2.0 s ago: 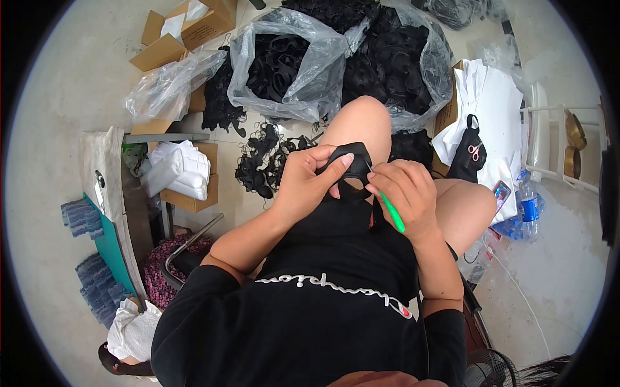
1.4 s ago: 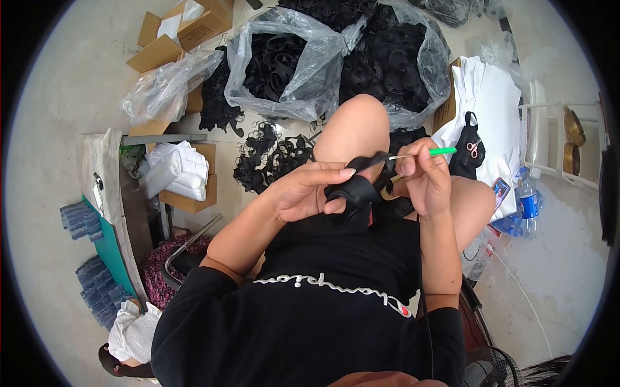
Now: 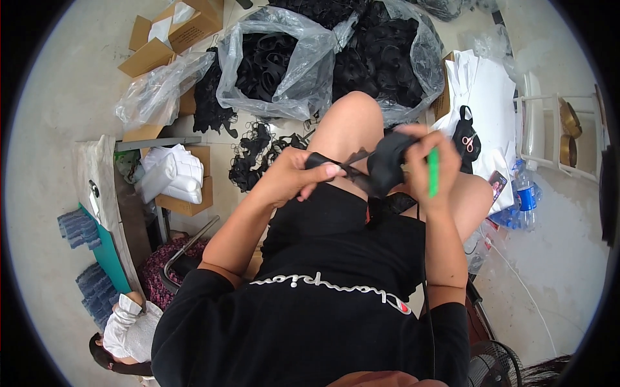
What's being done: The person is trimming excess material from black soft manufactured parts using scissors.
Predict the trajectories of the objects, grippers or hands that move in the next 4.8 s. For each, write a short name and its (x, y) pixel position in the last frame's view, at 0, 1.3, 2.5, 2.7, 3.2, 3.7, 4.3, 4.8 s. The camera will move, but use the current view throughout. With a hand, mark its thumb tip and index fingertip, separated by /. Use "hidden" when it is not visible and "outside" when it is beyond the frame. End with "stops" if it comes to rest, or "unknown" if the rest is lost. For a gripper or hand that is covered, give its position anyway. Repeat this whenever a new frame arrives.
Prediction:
green-handled trimming tool: (433, 168) (405, 143) (399, 151) (421, 151) (482, 177) (482, 177) (473, 171) (470, 164)
black strappy cut-out piece: (373, 164) (355, 145) (355, 127) (303, 92) hidden hidden hidden hidden
left hand: (338, 172)/(338, 177) (361, 160)/(366, 151) (341, 147)/(347, 123) (295, 86)/(300, 77) (312, 84)/(310, 71) (401, 122)/(397, 118) (348, 75)/(347, 85) (342, 71)/(341, 78)
right hand: (414, 149)/(423, 154) (370, 145)/(393, 136) (371, 136)/(395, 141) (400, 131)/(411, 141) (481, 158)/(476, 165) (486, 163)/(483, 174) (473, 155)/(475, 166) (468, 148)/(470, 160)

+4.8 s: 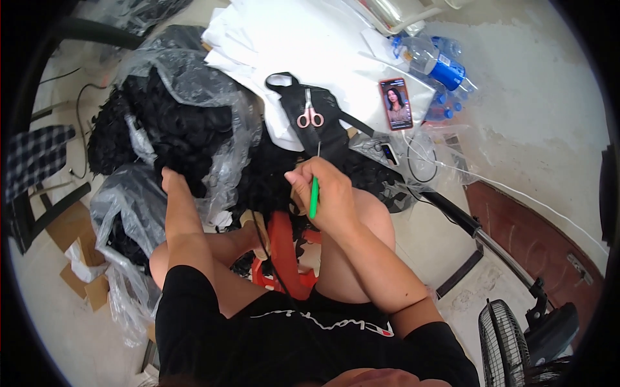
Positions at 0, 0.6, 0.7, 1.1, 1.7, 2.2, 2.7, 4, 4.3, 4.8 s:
green-handled trimming tool: (315, 191) (287, 181) (282, 178) (210, 204) (242, 164) (211, 186) (233, 217) (273, 215) (225, 250) (227, 269)
stack of black molded pieces: (180, 161) (116, 201) (108, 215) (167, 199) (189, 183) (196, 219) (226, 254) (176, 219) (199, 247) (191, 240)
left hand: (170, 161)/(177, 161) (89, 222)/(96, 212) (81, 239)/(88, 222) (122, 190)/(142, 168) (153, 173)/(169, 153) (166, 210)/(177, 191) (191, 233)/(209, 223) (158, 227)/(163, 211) (172, 227)/(188, 220) (166, 224)/(182, 219)
right hand: (292, 176)/(311, 181) (259, 173)/(282, 171) (251, 174)/(272, 169) (190, 197)/(184, 183) (206, 165)/(203, 146) (184, 216)/(183, 208) (207, 236)/(203, 229) (228, 204)/(217, 189) (192, 245)/(177, 237) (200, 256)/(198, 258)

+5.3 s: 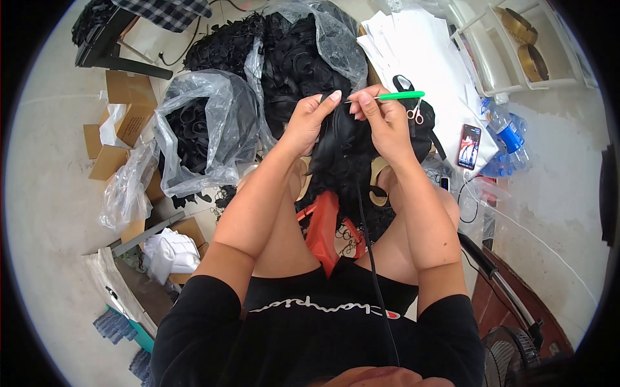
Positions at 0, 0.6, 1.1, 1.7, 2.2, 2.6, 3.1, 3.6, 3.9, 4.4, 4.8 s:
green-handled trimming tool: (394, 96) (391, 102) (421, 108) (361, 152) (469, 175) (332, 181) (389, 142) (329, 156) (349, 153) (396, 109) (388, 100)
stack of black molded pieces: (339, 131) (348, 127) (334, 101) (310, 101) (243, 96) (266, 95) (320, 107) (323, 115) (327, 99) (336, 128) (332, 128)
left hand: (337, 93)/(345, 106) (330, 89)/(346, 103) (312, 78)/(329, 82) (282, 74)/(302, 80) (210, 87)/(227, 74) (229, 85)/(252, 70) (302, 79)/(318, 80) (297, 77)/(320, 83) (296, 71)/(324, 77) (332, 101)/(345, 96) (332, 103)/(345, 101)
right hand: (365, 94)/(353, 100) (370, 89)/(363, 87) (393, 80)/(385, 74) (333, 131)/(339, 132) (446, 136)/(437, 141) (327, 171)/(333, 169) (372, 142)/(367, 137) (343, 149)/(340, 147) (353, 137)/(364, 137) (371, 93)/(369, 98) (361, 100)/(358, 100)

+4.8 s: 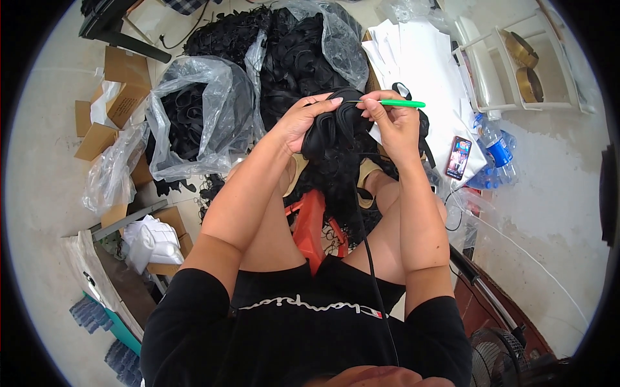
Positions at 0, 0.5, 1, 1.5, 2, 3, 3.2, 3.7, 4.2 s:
green-handled trimming tool: (394, 103) (386, 114) (515, 153) (388, 111) (402, 95) (453, 97) (432, 104) (405, 101) (426, 101)
stack of black molded pieces: (336, 124) (338, 126) (327, 97) (326, 96) (353, 125) (357, 129) (354, 130) (351, 133) (352, 124)
left hand: (339, 99)/(350, 99) (340, 99)/(351, 101) (295, 87)/(302, 81) (309, 75)/(323, 85) (343, 94)/(357, 99) (346, 111)/(359, 119) (343, 100)/(358, 109) (347, 102)/(358, 111) (334, 92)/(345, 104)
right hand: (369, 99)/(365, 99) (366, 101)/(367, 94) (513, 132)/(507, 126) (375, 119)/(371, 120) (378, 93)/(374, 89) (438, 82)/(432, 75) (414, 86)/(409, 83) (380, 94)/(372, 97) (416, 89)/(412, 82)

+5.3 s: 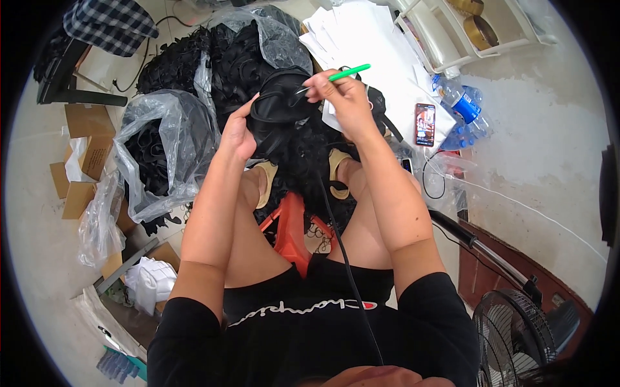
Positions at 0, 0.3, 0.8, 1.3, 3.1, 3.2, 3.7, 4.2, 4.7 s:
green-handled trimming tool: (342, 74) (309, 87) (337, 87) (336, 88) (338, 84) (337, 84) (321, 98) (462, 97) (330, 86)
stack of black molded pieces: (282, 106) (270, 95) (285, 116) (290, 125) (291, 133) (293, 131) (290, 131) (254, 93) (270, 100)
left hand: (255, 94)/(269, 92) (256, 95)/(271, 93) (269, 93)/(287, 92) (280, 100)/(296, 103) (276, 101)/(288, 109) (280, 100)/(293, 108) (281, 100)/(294, 108) (209, 89)/(228, 78) (251, 90)/(266, 83)
right hand: (317, 78)/(307, 83) (288, 95)/(279, 105) (305, 86)/(299, 87) (307, 82)/(302, 81) (307, 84)/(300, 89) (309, 86)/(308, 90) (300, 91)/(302, 89) (446, 76)/(440, 74) (296, 88)/(294, 86)

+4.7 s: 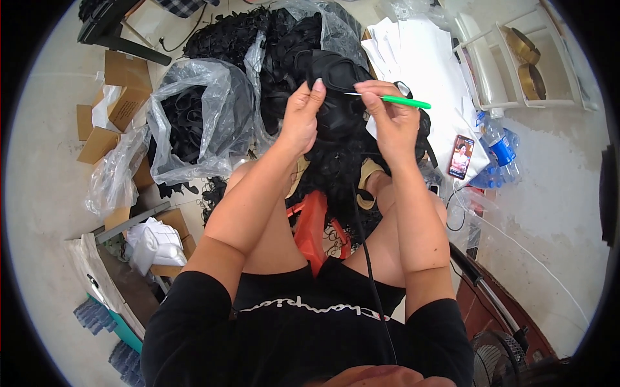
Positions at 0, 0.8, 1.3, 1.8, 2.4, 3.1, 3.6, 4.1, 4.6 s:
green-handled trimming tool: (398, 101) (505, 124) (509, 171) (429, 118) hidden hidden hidden (492, 381) (393, 267)
stack of black molded pieces: (334, 97) (331, 94) (303, 74) (284, 85) (294, 88) (292, 103) (287, 124) (291, 209) (292, 216)
left hand: (319, 82)/(334, 79) (296, 79)/(314, 76) (257, 71)/(272, 60) (250, 72)/(266, 64) (258, 69)/(276, 57) (257, 91)/(276, 82) (248, 118)/(270, 103) (253, 195)/(283, 182) (249, 213)/(286, 196)
right hand: (366, 93)/(364, 91) (490, 98)/(484, 94) (509, 150)/(503, 144) (422, 118)/(413, 117) (502, 189)/(496, 165) (537, 369)/(563, 330) outside/(534, 381) outside/(521, 362) (372, 255)/(367, 237)

